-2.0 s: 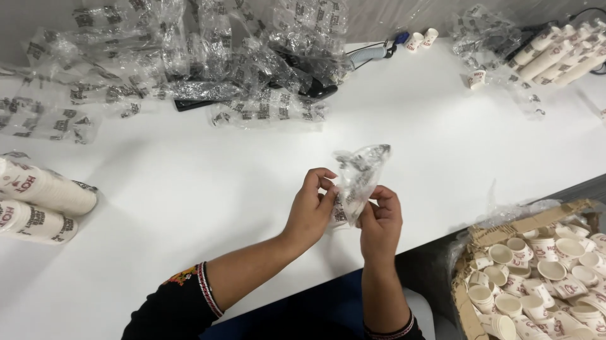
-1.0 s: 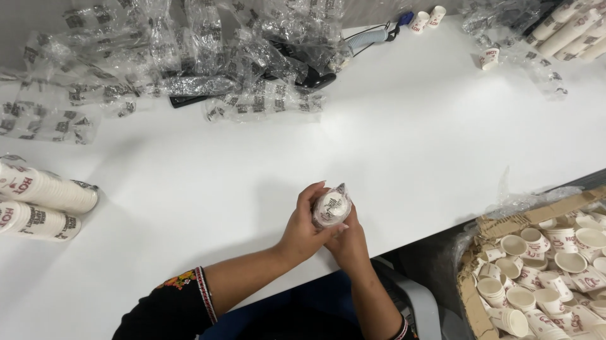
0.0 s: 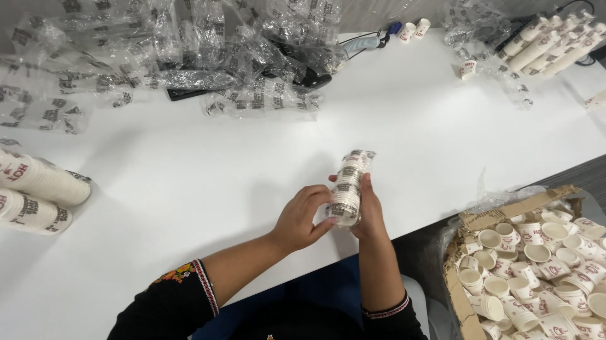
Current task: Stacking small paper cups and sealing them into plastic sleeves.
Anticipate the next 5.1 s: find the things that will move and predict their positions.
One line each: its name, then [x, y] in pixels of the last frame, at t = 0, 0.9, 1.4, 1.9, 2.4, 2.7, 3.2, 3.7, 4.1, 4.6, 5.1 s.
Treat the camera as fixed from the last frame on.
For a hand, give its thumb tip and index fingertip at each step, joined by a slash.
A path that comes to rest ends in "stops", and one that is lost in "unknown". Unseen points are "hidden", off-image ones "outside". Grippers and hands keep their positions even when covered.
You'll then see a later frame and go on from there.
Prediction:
sleeved stack of paper cups: [348, 189] [332, 189] [308, 219] [325, 231] [321, 237] [296, 247] [72, 190] [59, 217] stops
stack of white paper cups: hidden hidden hidden hidden hidden hidden hidden hidden hidden [486, 224] [329, 183]
left hand: [336, 219]/[330, 197] [334, 184]/[331, 185] [314, 175]/[309, 158] [345, 195]/[337, 180] [305, 213]/[297, 186] [272, 266]/[265, 242] [82, 216]/[10, 218] [206, 211]/[192, 204] [344, 211]/[349, 200] [343, 208]/[346, 192] [340, 192]/[332, 165]
right hand: [369, 175]/[344, 169] [348, 197]/[348, 196] [322, 207]/[334, 192] [359, 167]/[348, 171] [322, 181]/[315, 181] [278, 203]/[263, 199] [267, 219]/[257, 218] [320, 210]/[312, 207] [486, 196]/[498, 191] [493, 228]/[501, 223] [476, 232]/[485, 225]

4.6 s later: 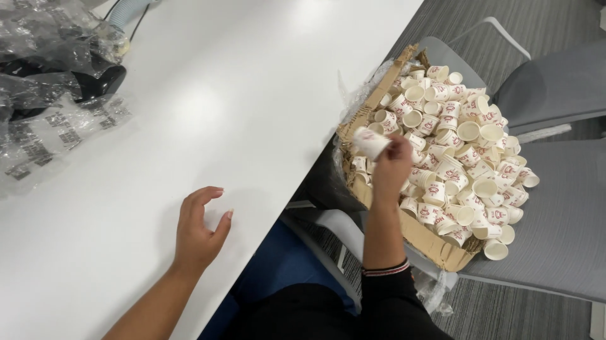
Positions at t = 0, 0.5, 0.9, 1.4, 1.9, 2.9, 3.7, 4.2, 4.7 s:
stack of white paper cups: [372, 144] [199, 191] [206, 189] [211, 190] [211, 188] [216, 190] [209, 192] stops
small printed paper cup: hidden hidden [438, 147] [209, 186] hidden hidden hidden hidden hidden
small printed paper cup: hidden hidden hidden hidden hidden hidden hidden [441, 139] [241, 159]
left hand: [226, 210]/[218, 193] [217, 194]/[190, 171] [229, 199]/[193, 168] [220, 208]/[185, 162] [230, 206]/[191, 162] [233, 203]/[200, 165] [228, 210]/[192, 167] [227, 207]/[191, 166] [225, 202]/[199, 166]
right hand: [379, 144]/[383, 136] [363, 159]/[367, 149] [426, 156]/[450, 140] [204, 206]/[208, 172] [415, 137]/[434, 130] [341, 141]/[354, 119] [316, 151]/[329, 128] [428, 144]/[440, 143] [228, 179]/[229, 134]

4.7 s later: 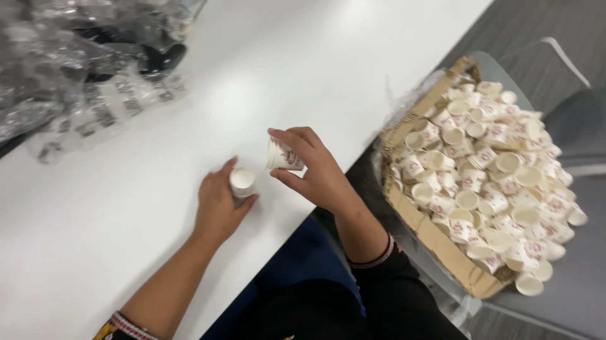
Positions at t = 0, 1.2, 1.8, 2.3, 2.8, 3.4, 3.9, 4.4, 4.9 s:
stack of white paper cups: [242, 183] [239, 185] [238, 187] [236, 183] [235, 176] [236, 175] [243, 179] [256, 188] [257, 197]
small printed paper cup: hidden [483, 134] [256, 168] hidden hidden hidden hidden hidden hidden
handful of paper cups: hidden hidden hidden [553, 282] [536, 282] [510, 179] hidden hidden hidden
small printed paper cup: hidden hidden hidden hidden hidden hidden [528, 185] [492, 147] [269, 179]
left hand: [256, 197]/[234, 158] [258, 202]/[226, 160] [256, 200]/[233, 161] [255, 201]/[231, 167] [255, 196]/[232, 160] [255, 195]/[231, 164] [261, 199]/[239, 166] [273, 206]/[253, 168] [271, 211]/[260, 186]
right hand: [270, 174]/[276, 129] [471, 137]/[483, 131] [255, 186]/[249, 151] [313, 183]/[325, 147] [533, 276]/[560, 270] [488, 200]/[502, 187] [511, 184]/[548, 179] [486, 162]/[515, 137] [277, 194]/[284, 166]

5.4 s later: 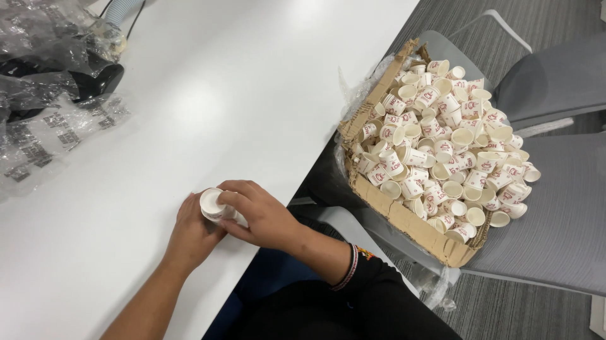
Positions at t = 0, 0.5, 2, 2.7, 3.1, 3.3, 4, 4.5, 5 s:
small printed paper cup: hidden hidden [393, 117] [275, 151] [220, 194] hidden hidden hidden hidden
small printed paper cup: hidden hidden hidden hidden hidden hidden [246, 190] [209, 216] hidden
small printed paper cup: hidden hidden hidden hidden hidden hidden [375, 180] [375, 180] [370, 160]
left hand: [231, 223]/[219, 194] [236, 219]/[217, 193] [236, 218]/[220, 196] [238, 222]/[207, 179] [231, 220]/[216, 187] [235, 219]/[215, 186] [234, 221]/[219, 196] stops
right hand: [218, 222]/[219, 195] [384, 148]/[398, 133] [385, 118]/[402, 103] [281, 164]/[279, 128] [226, 215]/[236, 173] [315, 148]/[329, 124] [262, 176]/[241, 171] [205, 214]/[200, 204] [363, 166]/[377, 157]

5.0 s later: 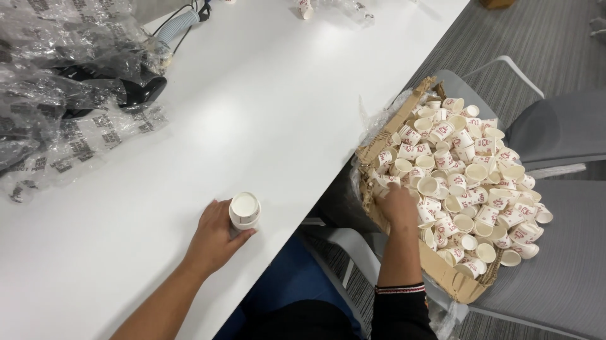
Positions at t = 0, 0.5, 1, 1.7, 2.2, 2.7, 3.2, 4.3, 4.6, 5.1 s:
stack of white paper cups: [244, 211] [244, 212] [245, 213] [247, 214] [243, 208] [230, 199] [216, 208] [167, 252] stops
clear printed plastic sleeve: [98, 137] [98, 137] [98, 137] [98, 137] [98, 137] [98, 137] [98, 137] [139, 154] [96, 173] [132, 180]
small printed paper cup: [386, 186] [373, 167] [259, 202] [270, 209] hidden hidden hidden hidden hidden hidden
small printed paper cup: hidden hidden hidden hidden hidden [396, 142] [238, 189] hidden hidden hidden
left hand: [255, 229]/[240, 204] [254, 230]/[239, 204] [259, 233]/[245, 201] [261, 234]/[247, 202] [255, 226]/[239, 194] [243, 216]/[221, 185] [244, 220]/[230, 183] [147, 186]/[105, 168] [192, 229]/[136, 196] [194, 212]/[193, 198]
right hand: [378, 192]/[392, 184] [371, 158]/[375, 156] [277, 204]/[272, 176] [272, 222]/[288, 196] [363, 154]/[376, 142] [384, 146]/[406, 138] [241, 199]/[223, 166] [241, 222]/[251, 207] [202, 199]/[211, 192] [222, 190]/[223, 186]

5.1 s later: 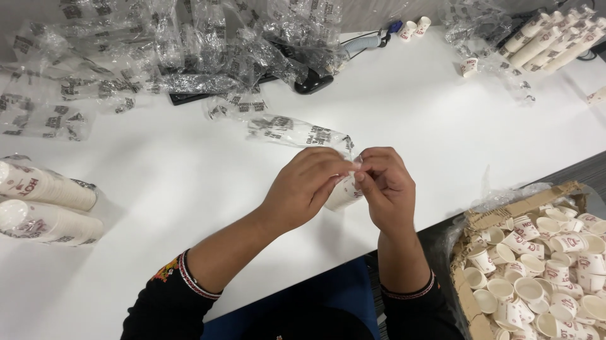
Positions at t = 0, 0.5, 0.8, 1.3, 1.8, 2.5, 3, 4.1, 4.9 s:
stack of white paper cups: [345, 194] [345, 194] [345, 194] [345, 194] [345, 194] [357, 179] [367, 172] [352, 171] [360, 154]
clear printed plastic sleeve: [303, 135] [307, 153] [316, 150] [326, 140] [339, 185] [361, 178] [357, 175] [346, 173] [355, 158]
left hand: [341, 178]/[352, 166] [342, 192]/[357, 194] [352, 202]/[351, 175] [347, 190]/[344, 163] [336, 197]/[336, 172] [316, 199]/[322, 193] [353, 199]/[344, 147] [351, 196]/[348, 162] [324, 170]/[313, 148]
right hand: [358, 173]/[360, 171] [366, 172]/[370, 158] [375, 168]/[385, 155] [370, 174]/[382, 175] [373, 186]/[374, 194] [352, 202]/[350, 195] [343, 197]/[352, 173] [335, 180]/[346, 154] [379, 160]/[382, 159]

